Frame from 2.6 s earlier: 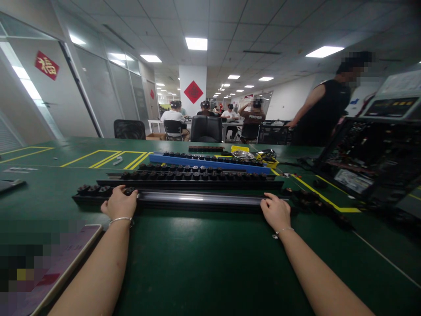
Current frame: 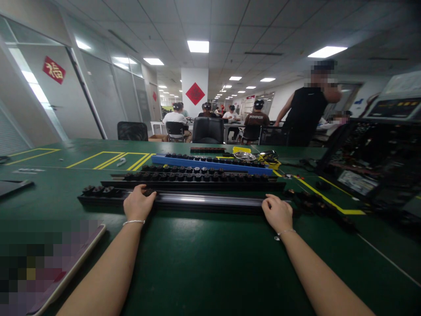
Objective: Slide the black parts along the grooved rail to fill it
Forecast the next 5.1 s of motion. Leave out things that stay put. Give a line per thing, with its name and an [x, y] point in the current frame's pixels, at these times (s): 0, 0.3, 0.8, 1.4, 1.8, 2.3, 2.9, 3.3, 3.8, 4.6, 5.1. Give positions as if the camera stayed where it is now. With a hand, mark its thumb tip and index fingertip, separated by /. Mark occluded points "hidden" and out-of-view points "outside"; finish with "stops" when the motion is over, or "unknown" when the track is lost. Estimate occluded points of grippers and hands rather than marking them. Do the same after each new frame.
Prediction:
small black plastic slider part: [149, 191] [150, 191] [150, 192] [150, 191] [153, 192] [153, 192] [153, 192] [154, 192] [164, 193] [170, 193] [172, 194]
left hand: [154, 192]/[145, 186] [156, 192]/[147, 187] [157, 192]/[148, 187] [157, 192]/[148, 187] [160, 192]/[151, 187] [159, 192]/[151, 188] [159, 192]/[150, 187] [159, 192]/[150, 188] [170, 193]/[161, 188] [176, 194]/[168, 189] [177, 195]/[169, 190]

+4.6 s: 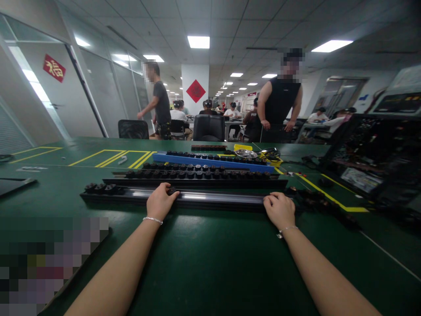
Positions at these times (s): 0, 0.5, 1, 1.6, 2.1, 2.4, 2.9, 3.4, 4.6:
small black plastic slider part: [172, 190] [173, 191] [179, 192] [181, 192] [187, 193] [189, 192] [189, 193] [194, 193] [196, 194]
left hand: [177, 192]/[169, 186] [179, 193]/[170, 187] [183, 195]/[177, 188] [183, 195]/[176, 195] [187, 197]/[183, 194] [189, 198]/[185, 194] [188, 198]/[185, 196] [190, 202]/[190, 195] [191, 205]/[192, 196]
right hand: [268, 199]/[264, 201] [268, 199]/[265, 202] [268, 199]/[265, 202] [268, 199]/[265, 202] [268, 199]/[265, 201] [268, 199]/[265, 201] [268, 200]/[264, 202] [268, 199]/[265, 201] [223, 207]/[218, 198]

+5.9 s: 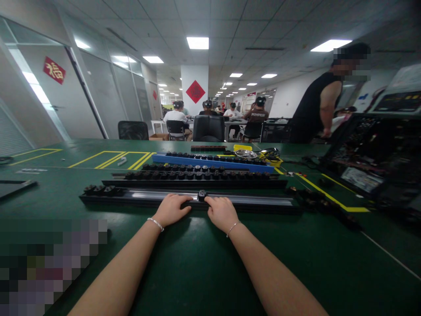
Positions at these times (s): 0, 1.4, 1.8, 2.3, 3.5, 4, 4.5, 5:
small black plastic slider part: [202, 195] [212, 195] [214, 195] [220, 196] [227, 196] [231, 196] stops
right hand: [211, 207]/[205, 201] [209, 197]/[213, 194] [212, 196]/[215, 195] [218, 196]/[220, 196] [226, 197]/[227, 198] [229, 197]/[230, 199] stops

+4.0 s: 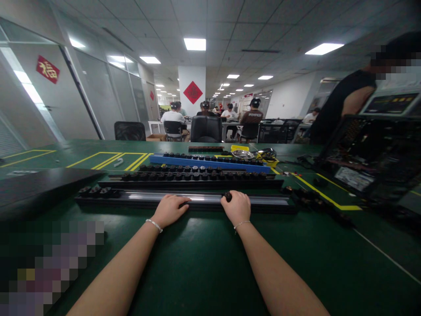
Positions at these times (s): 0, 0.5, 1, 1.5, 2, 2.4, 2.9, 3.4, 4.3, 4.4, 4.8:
small black plastic slider part: [228, 196] [229, 196] [229, 196] [230, 196] [233, 196] [234, 196] [239, 196] [244, 197] [249, 197] stops
right hand: [226, 197]/[227, 199] [227, 197]/[228, 198] [227, 197]/[228, 200] [227, 197]/[229, 199] [230, 197]/[231, 199] [232, 197]/[234, 198] [237, 197]/[238, 198] [241, 197]/[242, 199] [246, 197]/[247, 198] stops

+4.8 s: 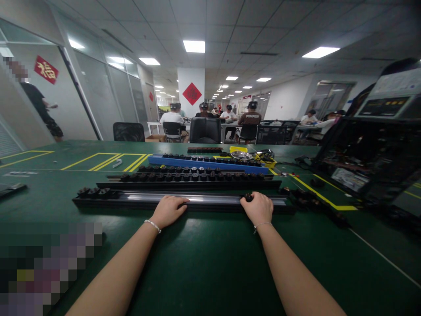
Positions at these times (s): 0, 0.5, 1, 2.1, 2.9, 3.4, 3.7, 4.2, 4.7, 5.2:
small black plastic slider part: [249, 197] [254, 198] [257, 197] [266, 199] [274, 200] [278, 200] [279, 200] [284, 200] [289, 200] [291, 201]
right hand: [245, 198]/[249, 199] [249, 198]/[254, 197] [252, 198]/[257, 197] [261, 199]/[265, 198] [269, 199]/[273, 199] [272, 200]/[277, 199] [274, 199]/[279, 199] [279, 199]/[283, 198] [283, 199]/[287, 198] [285, 199]/[289, 198]

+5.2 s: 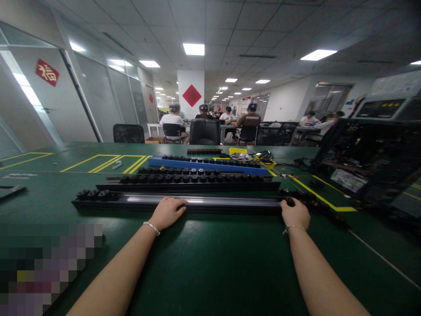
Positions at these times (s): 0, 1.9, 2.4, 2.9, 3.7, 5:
small black plastic slider part: [290, 202] [295, 203] [304, 204] [313, 206] hidden hidden
left hand: [186, 208]/[189, 204] [184, 207]/[187, 204] [185, 207]/[187, 204] [185, 207]/[188, 204] [165, 193]/[166, 189] [121, 196]/[116, 191]

